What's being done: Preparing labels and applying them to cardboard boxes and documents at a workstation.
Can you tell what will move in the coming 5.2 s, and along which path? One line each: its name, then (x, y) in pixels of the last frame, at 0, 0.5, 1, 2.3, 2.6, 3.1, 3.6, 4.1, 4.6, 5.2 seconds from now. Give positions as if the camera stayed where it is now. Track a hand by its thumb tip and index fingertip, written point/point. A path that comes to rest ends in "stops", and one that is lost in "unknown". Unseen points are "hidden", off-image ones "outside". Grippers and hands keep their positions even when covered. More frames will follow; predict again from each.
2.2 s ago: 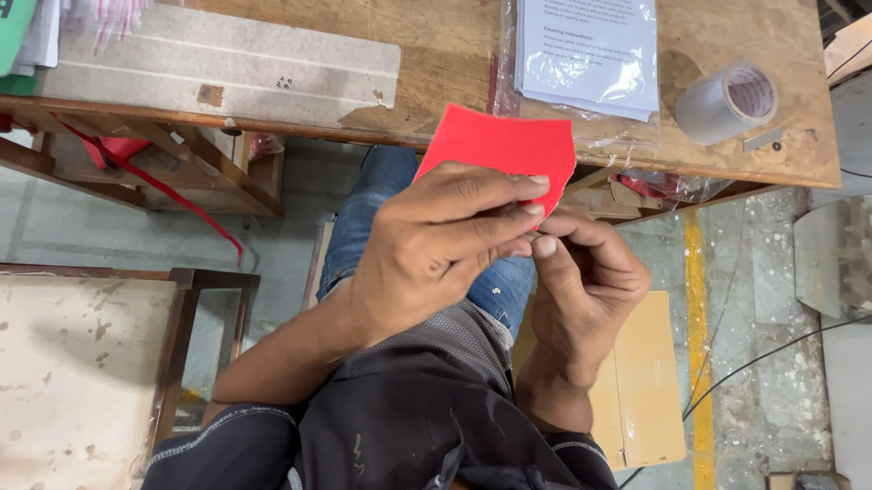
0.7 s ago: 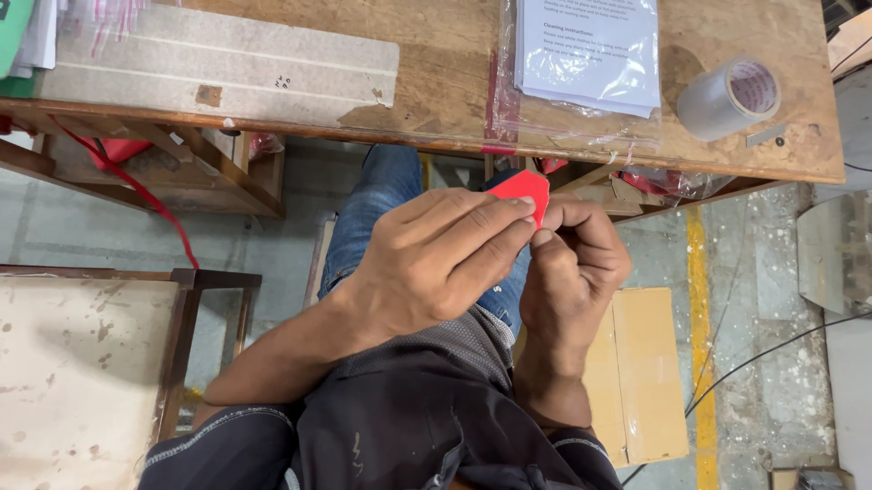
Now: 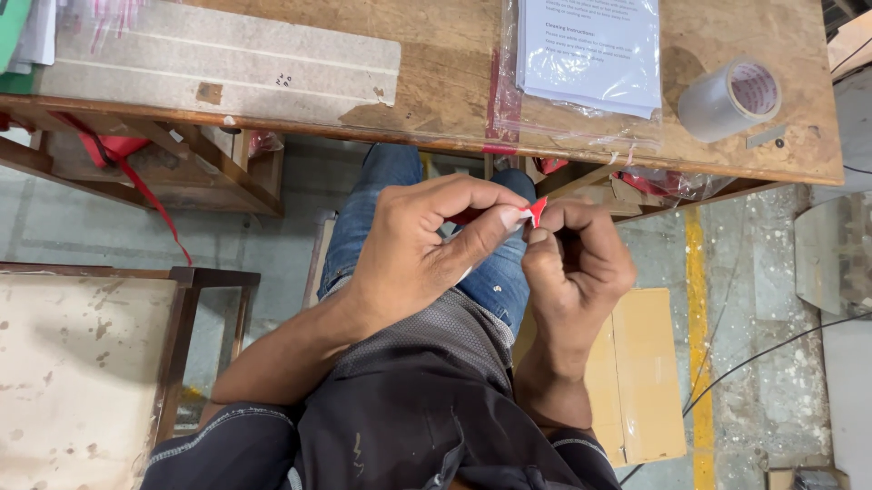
red 'Hardware Enclosed' label: (534, 211) (517, 228) (527, 218) (526, 216) (509, 248) (514, 284) (512, 252) (505, 257) (521, 271) (530, 242)
left hand: (513, 219)/(517, 201) (522, 218)/(523, 207) (515, 192)/(517, 183) (512, 202)/(530, 176) (528, 208)/(525, 196) (533, 223)/(525, 201) (541, 213)/(538, 190) (515, 230)/(550, 206) (522, 218)/(528, 225) (535, 278)/(519, 198)
right hand: (539, 233)/(542, 229) (520, 230)/(538, 228) (518, 234)/(534, 227) (533, 205)/(545, 200) (525, 221)/(534, 210) (536, 232)/(537, 221) (551, 216)/(545, 213) (533, 224)/(547, 219) (541, 236)/(539, 227) (553, 231)/(556, 226)

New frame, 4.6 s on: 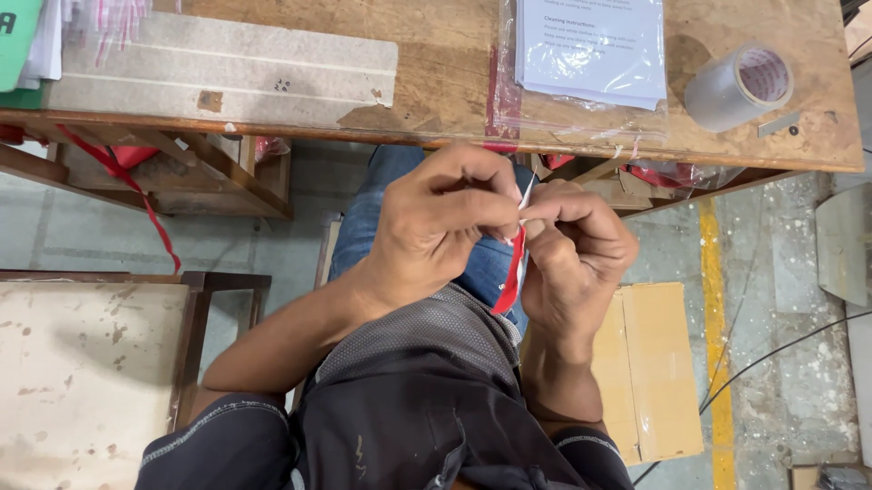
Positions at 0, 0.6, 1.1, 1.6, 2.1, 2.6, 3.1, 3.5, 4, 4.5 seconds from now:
red 'Hardware Enclosed' label: (514, 265) (521, 236) (540, 190) (522, 174) (522, 168) (520, 163) (516, 158) (534, 161) (521, 165) (522, 174)
left hand: (513, 212)/(517, 219) (525, 272)/(505, 192) (513, 221)/(479, 173) (497, 203)/(459, 190) (495, 208)/(459, 190) (488, 190)/(429, 159) (470, 173)/(421, 154) (487, 182)/(428, 149) (506, 211)/(449, 158) (511, 211)/(462, 142)
right hand: (535, 229)/(531, 221) (545, 224)/(548, 218) (547, 214)/(549, 214) (570, 220)/(567, 219) (523, 199)/(533, 188) (519, 199)/(527, 204) (572, 195)/(570, 200) (567, 212)/(593, 179) (529, 193)/(547, 171) (532, 188)/(543, 180)

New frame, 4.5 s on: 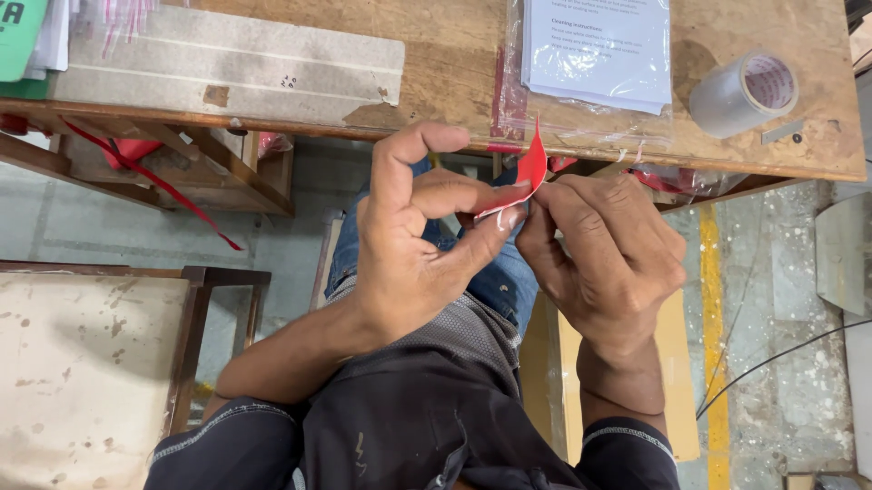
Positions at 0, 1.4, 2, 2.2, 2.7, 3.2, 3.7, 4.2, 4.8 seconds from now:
red 'Hardware Enclosed' label: (526, 177) (510, 177) (499, 210) (492, 213) (487, 208) (483, 209) (489, 184) (483, 204) (482, 198)
left hand: (514, 214)/(466, 143) (527, 186)/(467, 147) (504, 191)/(475, 121) (502, 192)/(478, 121) (517, 184)/(461, 101) (504, 172)/(454, 91) (512, 185)/(468, 109) (488, 171)/(468, 105) (497, 178)/(499, 159)
right hand: (536, 192)/(548, 184) (547, 185)/(565, 181) (552, 165)/(566, 138) (525, 200)/(534, 146) (516, 186)/(518, 148) (511, 199)/(522, 163) (520, 186)/(523, 168) (574, 167)/(578, 158) (512, 184)/(526, 168)

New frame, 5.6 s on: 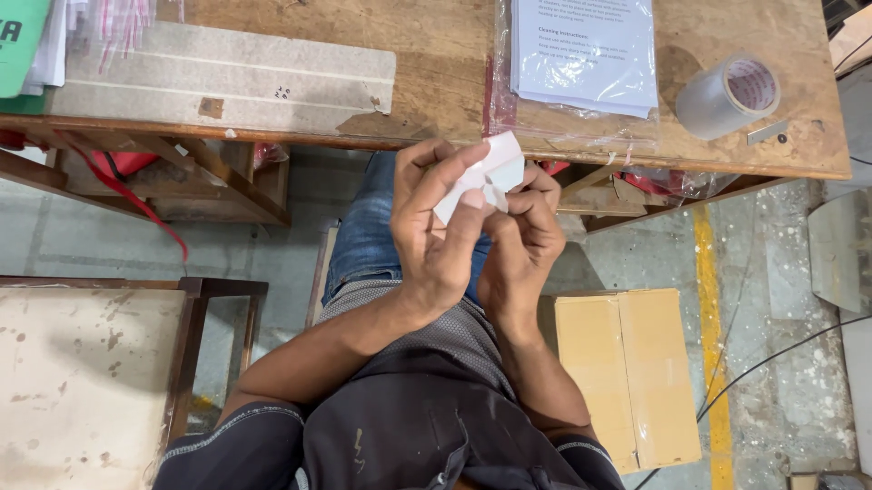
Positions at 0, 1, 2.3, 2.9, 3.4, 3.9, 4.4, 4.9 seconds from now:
red 'Hardware Enclosed' label: (484, 177) (474, 168) (474, 215) (506, 188) (491, 190) (522, 164) (584, 234) (555, 346)
white label backing paper: (496, 193) (505, 165) (513, 217) (566, 230) (565, 180) (501, 237) hidden hidden
left hand: (472, 189)/(481, 156) (465, 165)/(467, 122) (402, 204)/(437, 184) (484, 191)/(473, 185) (476, 192)/(466, 187) (493, 168)/(478, 160) (542, 242)/(565, 208) (516, 280)/(544, 243)
right hand: (491, 210)/(497, 211) (499, 199)/(523, 171) (487, 211)/(488, 182) (520, 197)/(509, 170) (566, 189)/(567, 166) (546, 223)/(550, 211) (536, 290)/(580, 232) (542, 356)/(540, 358)

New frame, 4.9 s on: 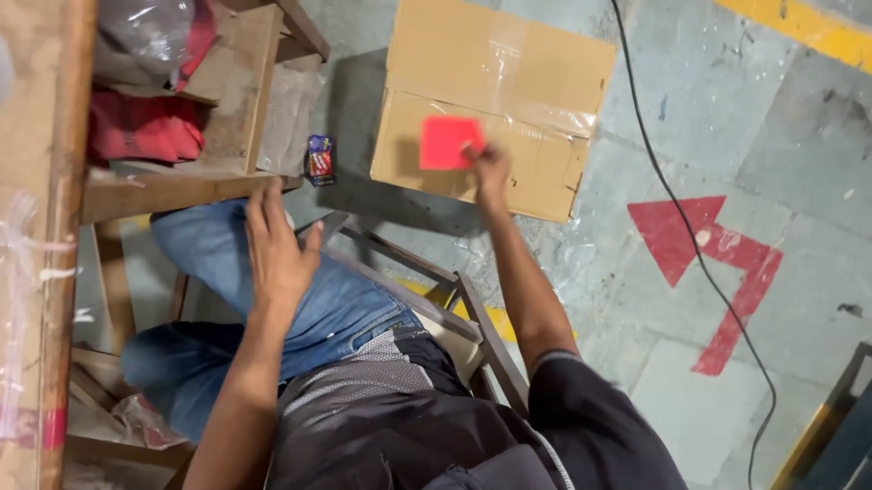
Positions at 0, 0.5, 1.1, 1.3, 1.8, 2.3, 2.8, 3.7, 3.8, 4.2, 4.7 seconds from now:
red 'Hardware Enclosed' label: (451, 143) (502, 110) (492, 90) (493, 97) (507, 118) stops
left hand: (319, 227)/(278, 180) (334, 232)/(311, 197) (327, 232)/(305, 200) (323, 231)/(303, 199) (332, 226)/(317, 194) (312, 235)/(300, 205) (302, 290)/(292, 262) (214, 328)/(205, 312) (176, 357)/(168, 344) (104, 461)/(108, 453) (102, 473)/(104, 477)
right hand: (460, 151)/(461, 152) (516, 111)/(519, 118) (472, 116)/(513, 80) (509, 99)/(552, 80) (392, 160)/(424, 123) (376, 223)/(384, 212) (393, 183)/(390, 173) outside (15, 447)/outside (108, 431)/(89, 436) (158, 450)/(139, 456)

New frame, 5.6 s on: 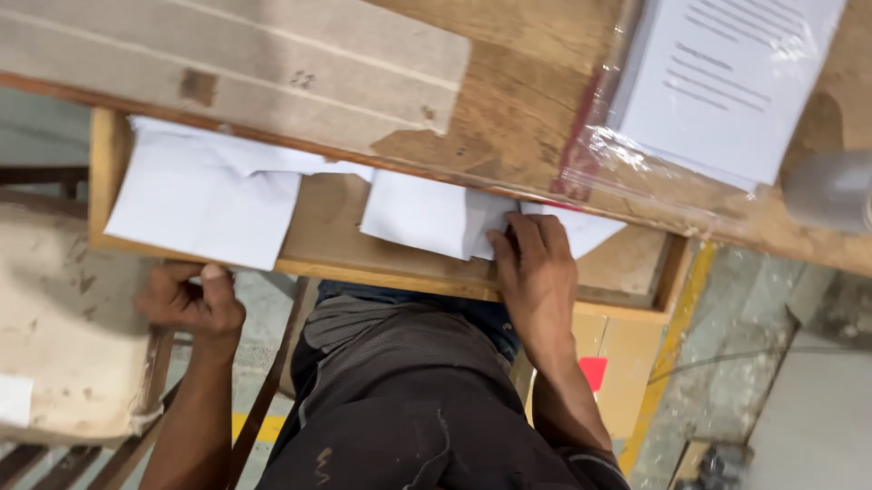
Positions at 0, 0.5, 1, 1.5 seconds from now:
pen with purple cap: hidden (487, 270) (668, 311) (596, 334)
left hand: (214, 267)/(204, 276) (232, 257)/(176, 235) (387, 219)/(367, 190) (569, 310)/(587, 306)
right hand: (497, 234)/(514, 214) (501, 280)/(514, 271) (672, 316)/(659, 304) (603, 320)/(597, 320)

